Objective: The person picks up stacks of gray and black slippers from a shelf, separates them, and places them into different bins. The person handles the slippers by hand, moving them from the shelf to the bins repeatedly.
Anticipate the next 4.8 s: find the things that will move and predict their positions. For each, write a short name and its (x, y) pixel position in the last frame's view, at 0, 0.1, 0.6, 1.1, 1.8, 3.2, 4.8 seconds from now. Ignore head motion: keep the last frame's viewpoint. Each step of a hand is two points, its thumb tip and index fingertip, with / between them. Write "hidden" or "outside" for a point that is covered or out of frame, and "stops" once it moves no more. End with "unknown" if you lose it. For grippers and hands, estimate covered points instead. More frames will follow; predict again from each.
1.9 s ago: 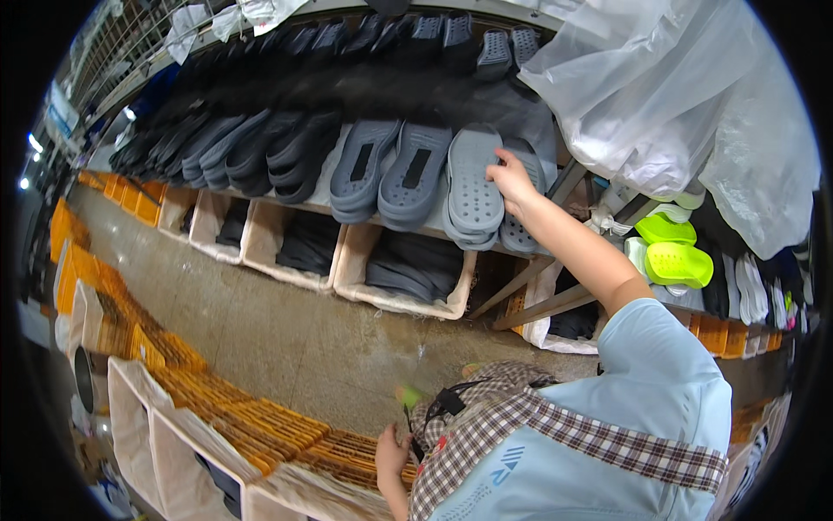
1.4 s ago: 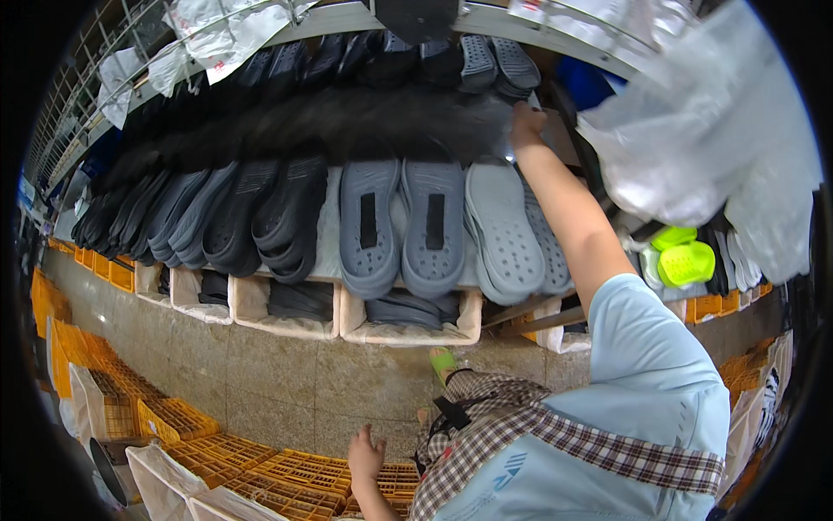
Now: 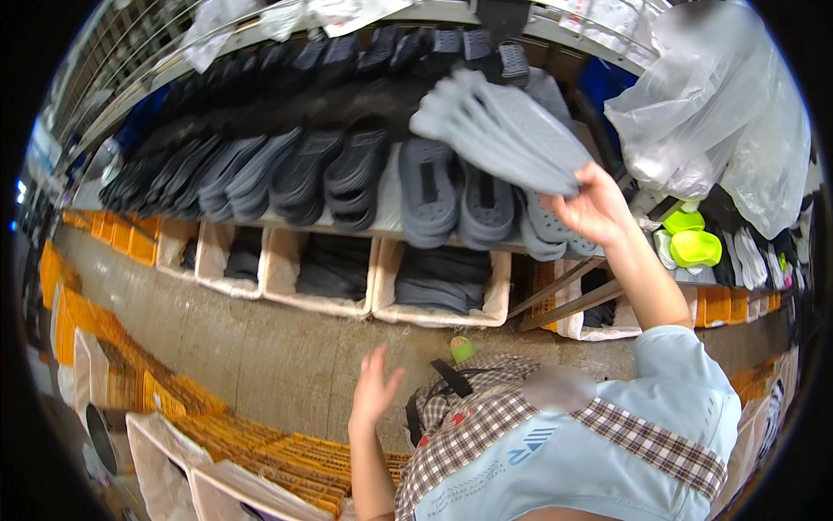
stack of light gray slipper soles: (505, 133) (440, 192) (289, 451) (295, 485) (301, 439) (329, 451) hidden
single light gray slipper sole: (582, 244) (582, 244) (582, 244) (582, 244) (582, 244) (582, 244) (622, 239)
left hand: (401, 373)/(384, 345) (391, 363)/(360, 330) (276, 441)/(289, 403) (301, 460)/(314, 434) (305, 444)/(308, 411) (325, 458)/(337, 420) unknown
right hand: (577, 173)/(543, 168) (546, 236)/(505, 219) (413, 474)/(340, 434) (380, 479)/(330, 445) (342, 409)/(299, 388) (399, 433)/(345, 393) (651, 242)/(644, 240)

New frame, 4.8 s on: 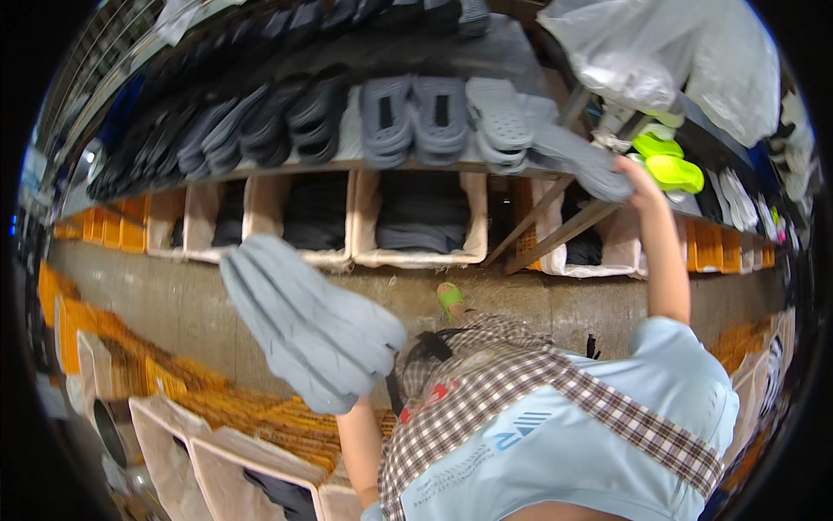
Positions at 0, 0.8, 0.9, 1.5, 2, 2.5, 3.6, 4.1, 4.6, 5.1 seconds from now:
stack of light gray slipper soles: hidden (324, 358) (324, 358) (419, 404) outside (418, 506) hidden hidden hidden hidden
second stack of light gray slipper soles: (474, 16) (474, 16) (474, 16) (474, 16) (474, 16) (474, 16) (474, 16) (462, 16) (448, 17) (431, 19)
right hand: (614, 164)/(607, 163) (333, 325)/(325, 319) (325, 328)/(316, 325) (392, 421)/(404, 414) (373, 482)/(362, 488) (388, 468)/(381, 470) (279, 282)/(270, 277) (464, 18)/(467, 24) (481, 9)/(480, 15) (507, 48)/(475, 50)

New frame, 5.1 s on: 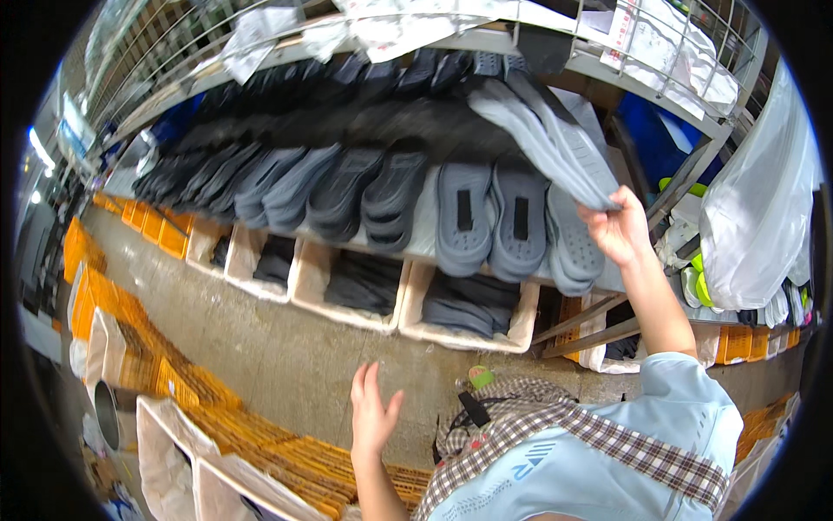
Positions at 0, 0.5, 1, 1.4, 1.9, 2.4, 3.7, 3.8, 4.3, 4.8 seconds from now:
second stack of light gray slipper soles: (549, 141) (313, 485) outside (311, 515) (350, 512) (357, 515) (367, 462) (359, 461) (350, 493) outside
light gray perforated slipper soles: (574, 245) (574, 245) (574, 245) (574, 245) (574, 245) (574, 245) (576, 234) (574, 229) (462, 358) (354, 474)
left hand: (400, 395)/(374, 366) (310, 426)/(295, 403) (323, 473)/(301, 451) (336, 470)/(301, 456) (332, 471)/(342, 440) (344, 467)/(352, 441) (360, 449)/(372, 433) (359, 449)/(371, 434) (356, 465)/(362, 443) (361, 496)/(363, 469)
right hand: (613, 194)/(581, 183) (437, 469)/(390, 420) (363, 484)/(338, 451) (381, 494)/(339, 444) (385, 431)/(356, 436) (413, 470)/(381, 443) (581, 225)/(577, 226) (580, 222)/(576, 225) (535, 370)/(500, 321) (377, 480)/(351, 447)

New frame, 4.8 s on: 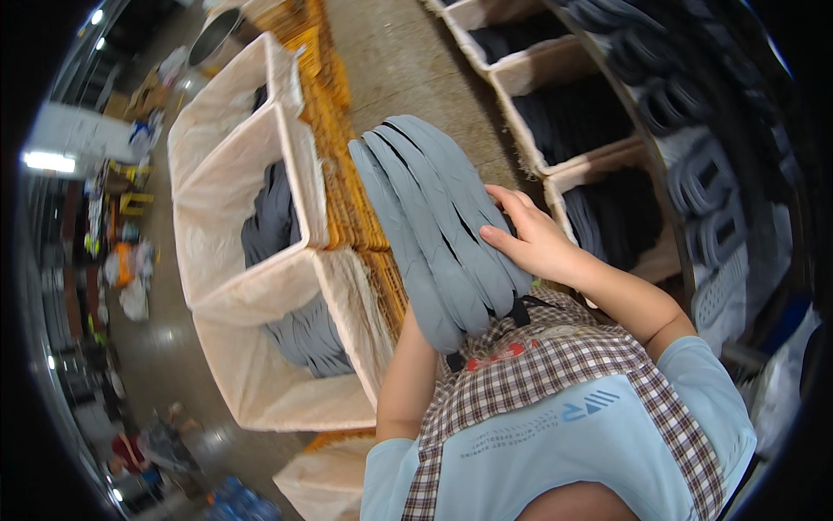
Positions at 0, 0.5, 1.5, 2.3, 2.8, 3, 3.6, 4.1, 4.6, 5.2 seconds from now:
second stack of light gray slipper soles: (429, 234) (363, 334) (287, 361) hidden hidden hidden hidden hidden hidden hidden
light gray perforated slipper soles: (469, 208) (371, 313) hidden hidden hidden hidden hidden hidden hidden hidden
stack of dark gray slipper soles: hidden hidden hidden hidden hidden hidden hidden (798, 165) hidden outside
left hand: (437, 234)/(463, 217) (349, 337)/(359, 305) (294, 361)/(274, 365) (239, 311)/(214, 311) (309, 181)/(273, 152) (420, 145)/(380, 103) (513, 135)/(505, 88) (496, 131)/(495, 90) (450, 99)/(461, 61) (503, 13)/outside
right hand: (484, 233)/(489, 189) (385, 326)/(369, 283) (346, 332)/(338, 325) (304, 334)/(300, 314) (798, 157)/(799, 153) (800, 181)/(798, 184) (795, 161)/(788, 163) (798, 173)/(793, 174) (805, 195)/(799, 186) (745, 128)/(728, 114)

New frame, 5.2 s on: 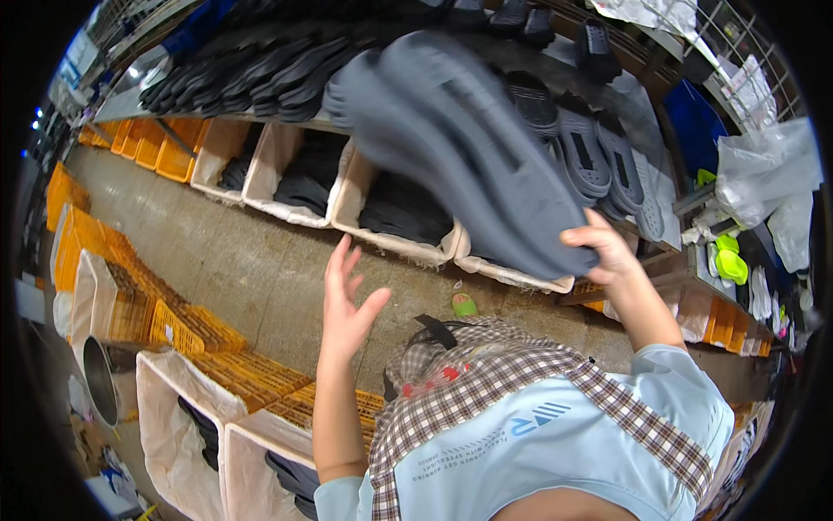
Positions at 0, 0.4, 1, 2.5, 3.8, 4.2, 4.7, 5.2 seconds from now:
stack of dark gray slipper soles: (466, 150) (258, 261) (259, 322) (274, 293) (353, 320) (369, 312) (357, 304) (337, 310)
single dark gray slipper sole: (620, 167) (620, 167) (620, 167) (620, 167) (620, 167) (620, 167) (611, 170) (522, 158)
left hand: (387, 293)/(338, 243) (270, 289)/(265, 257) (271, 317)/(276, 279) (295, 306)/(282, 278) (338, 318)/(359, 300) (341, 324)/(361, 309) (346, 334)/(364, 319) (332, 319)/(351, 300)
right hand: (573, 238)/(549, 203) (393, 310)/(374, 246) (337, 334)/(314, 266) (357, 316)/(319, 245) (418, 308)/(388, 279) (427, 284)/(405, 268) (594, 150)/(604, 150) (552, 197)/(551, 152)

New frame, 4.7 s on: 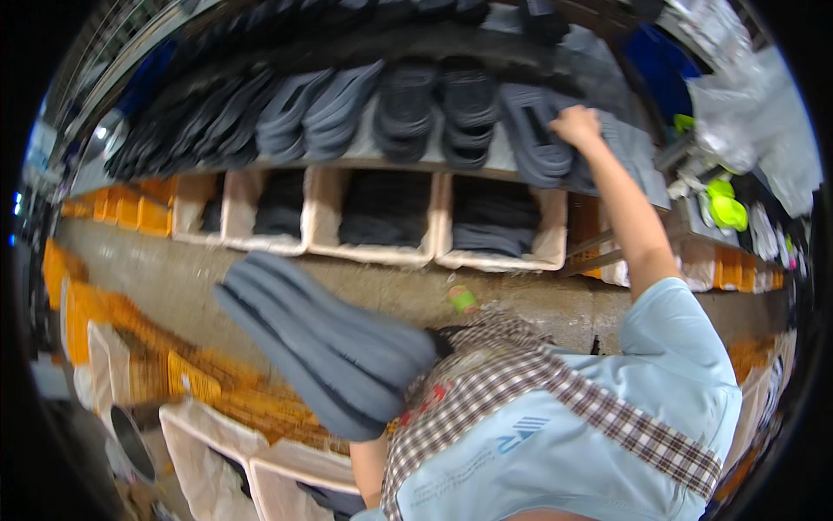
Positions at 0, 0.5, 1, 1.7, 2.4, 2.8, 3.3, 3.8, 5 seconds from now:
stack of dark gray slipper soles: (328, 345) (315, 351) (308, 393) (280, 398) (132, 473) (143, 455) (150, 449) (130, 459) outside
single dark gray slipper sole: (579, 141) (459, 164) (314, 374) hidden hidden hidden hidden hidden hidden
left hand: (328, 372)/(344, 353) (310, 362)/(326, 338) (291, 410)/(298, 385) (244, 437)/(244, 424) (152, 499)/(157, 506) (145, 476)/(139, 478) (151, 462)/(144, 455) (136, 486)/(126, 479) unknown
right hand: (556, 123)/(567, 120) (503, 199)/(495, 146) (298, 378)/(298, 352) (260, 392)/(272, 398) (225, 302)/(233, 303) (233, 319)/(238, 317) (243, 328)/(247, 323) (265, 324)/(268, 317) (337, 252)/(340, 246)

